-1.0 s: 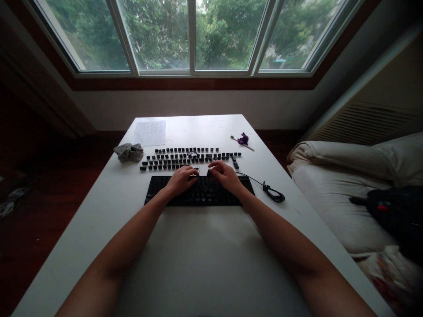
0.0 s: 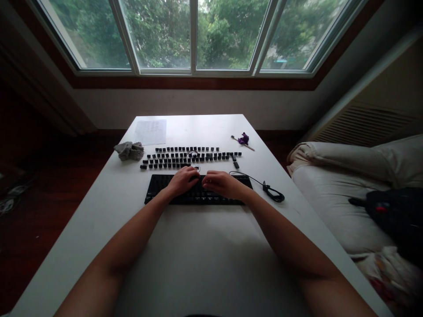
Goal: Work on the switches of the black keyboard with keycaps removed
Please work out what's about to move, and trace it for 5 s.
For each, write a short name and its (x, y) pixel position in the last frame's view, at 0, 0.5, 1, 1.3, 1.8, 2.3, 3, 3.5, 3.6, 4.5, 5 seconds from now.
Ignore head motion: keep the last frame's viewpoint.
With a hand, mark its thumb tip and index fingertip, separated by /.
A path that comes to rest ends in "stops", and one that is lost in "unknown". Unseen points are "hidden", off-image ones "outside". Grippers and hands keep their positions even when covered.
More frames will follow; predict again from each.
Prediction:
wire keycap puller: (205, 182) (212, 178) (212, 175) (209, 174) (206, 172) (218, 163) (215, 165) (215, 167) (215, 167) (210, 172) (210, 174)
black keycap: hidden hidden (201, 179) (200, 177) (196, 172) (197, 171) (189, 166) (188, 168) (188, 168) (195, 167) (194, 168)
left hand: (198, 180)/(200, 179) (197, 181)/(200, 179) (200, 183)/(204, 179) (199, 179)/(204, 177) (194, 174)/(199, 174) (196, 177)/(199, 173) (189, 164)/(192, 164) (189, 162)/(191, 165) (189, 161)/(191, 166) (193, 168)/(196, 163) (194, 171)/(195, 166)
right hand: (206, 186)/(205, 188) (215, 179)/(212, 180) (217, 171)/(214, 172) (213, 173)/(210, 174) (212, 172)/(208, 173) (226, 159)/(222, 162) (223, 160)/(220, 164) (222, 162)/(219, 165) (221, 162)/(218, 165) (215, 168)/(213, 171) (212, 172)/(210, 173)

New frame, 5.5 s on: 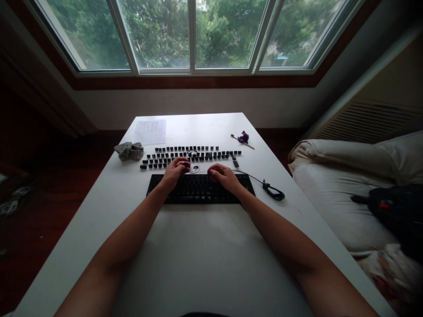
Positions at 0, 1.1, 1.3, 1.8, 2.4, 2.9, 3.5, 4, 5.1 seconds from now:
left hand: (187, 167)/(188, 162) (191, 166)/(194, 163) (192, 166)/(195, 163) (191, 166)/(194, 162) (191, 166)/(195, 162) (193, 165)/(195, 163) (192, 177)/(194, 174) (198, 186)/(198, 178) (197, 192)/(196, 176)

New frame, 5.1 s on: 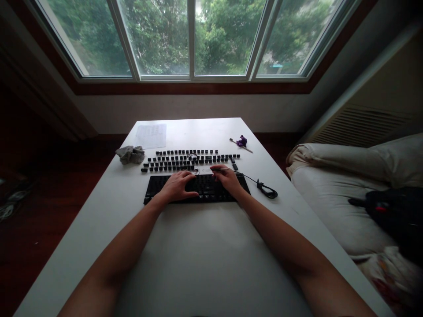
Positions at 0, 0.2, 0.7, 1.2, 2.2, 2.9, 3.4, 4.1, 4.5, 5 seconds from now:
wire keycap puller: (216, 171) (217, 168) (212, 176) (208, 178) (208, 178) (208, 178) (212, 173) (213, 169) (217, 174) (210, 176)
left hand: (198, 195)/(197, 178) (198, 195)/(197, 179) (198, 195)/(197, 178) (198, 195)/(197, 178) (197, 195)/(197, 178) (197, 195)/(196, 179) (199, 193)/(199, 179) (203, 186)/(204, 183) (202, 183)/(203, 179) (201, 182)/(203, 178)
right hand: (214, 172)/(212, 169) (215, 170)/(214, 171) (212, 173)/(208, 176) (208, 177)/(204, 177) (208, 179)/(207, 182) (209, 177)/(209, 181) (215, 170)/(213, 172) (218, 165)/(214, 167) (218, 171)/(217, 170) (205, 179)/(205, 176)

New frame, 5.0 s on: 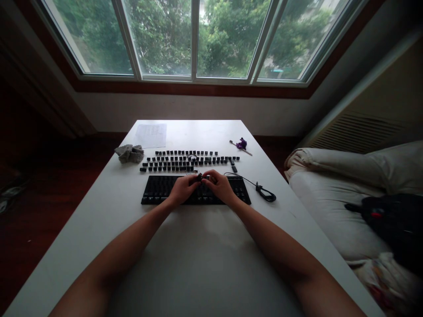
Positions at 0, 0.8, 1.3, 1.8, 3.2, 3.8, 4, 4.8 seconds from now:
wire keycap puller: (210, 178) (209, 180) (208, 183) (212, 174) hidden (226, 175) (231, 176) (229, 180)
black keycap: (200, 177) (200, 179) (199, 178) (204, 172) (199, 163) hidden hidden hidden
left hand: (200, 183)/(202, 179) (198, 184)/(200, 184) (197, 181)/(199, 182) (198, 185)/(201, 185) (199, 190)/(201, 190) (204, 199)/(203, 194) (206, 203)/(205, 194) (203, 204)/(199, 196)
right hand: (204, 181)/(204, 178) (204, 182)/(203, 179) (204, 185)/(202, 181) (208, 177)/(207, 172) (201, 168)/(199, 163) (222, 171)/(218, 172) (230, 172)/(228, 172) (229, 180)/(226, 180)

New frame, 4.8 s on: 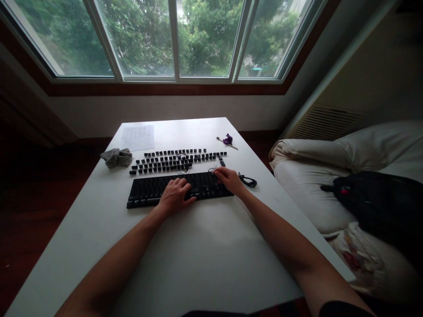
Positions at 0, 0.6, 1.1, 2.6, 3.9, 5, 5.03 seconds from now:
black keyboard: (182, 189) (180, 189) (180, 189) (178, 195) stops
wire keycap puller: (217, 173) (220, 177) (221, 173) (205, 181) (207, 180) (212, 171) (212, 171)
black keycap: hidden hidden hidden (194, 185) (187, 180) (198, 170) (197, 170)
left hand: (195, 198)/(190, 191) (192, 197)/(188, 190) (191, 196)/(188, 190) (193, 188)/(198, 183) (191, 185)/(189, 179) (199, 210)/(200, 197) (199, 212)/(200, 197)
right hand: (216, 173)/(215, 174) (223, 172)/(220, 174) (226, 169)/(224, 171) (206, 182)/(202, 179) (205, 182)/(205, 182) (204, 172)/(205, 169) (203, 171)/(204, 168)

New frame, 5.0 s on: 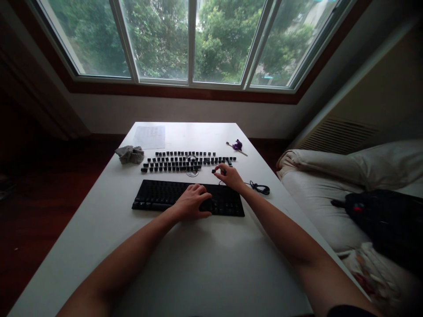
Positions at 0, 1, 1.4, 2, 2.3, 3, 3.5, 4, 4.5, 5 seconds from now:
black keyboard: (189, 197) (185, 191) stops
wire keycap puller: (224, 174) hidden hidden (229, 170) (232, 170) (227, 180) (230, 180) (231, 180) (234, 178) (218, 183)
black keycap: (213, 172) (204, 164) stops
left hand: (210, 214)/(212, 199) (203, 205)/(206, 190) (203, 202)/(206, 189) (204, 202)/(206, 189) (205, 201)/(206, 188) (206, 201)/(207, 188) (206, 201)/(207, 188) (205, 201)/(207, 188) (205, 201)/(207, 188) (204, 193)/(204, 184)
right hand: (216, 174)/(216, 171) (206, 168)/(205, 164) (207, 165)/(207, 161) (228, 173)/(225, 173) (229, 172)/(227, 172) (225, 180)/(223, 181) (227, 181)/(227, 183) (229, 177)/(227, 182) (234, 171)/(231, 178) (221, 178)/(216, 180)

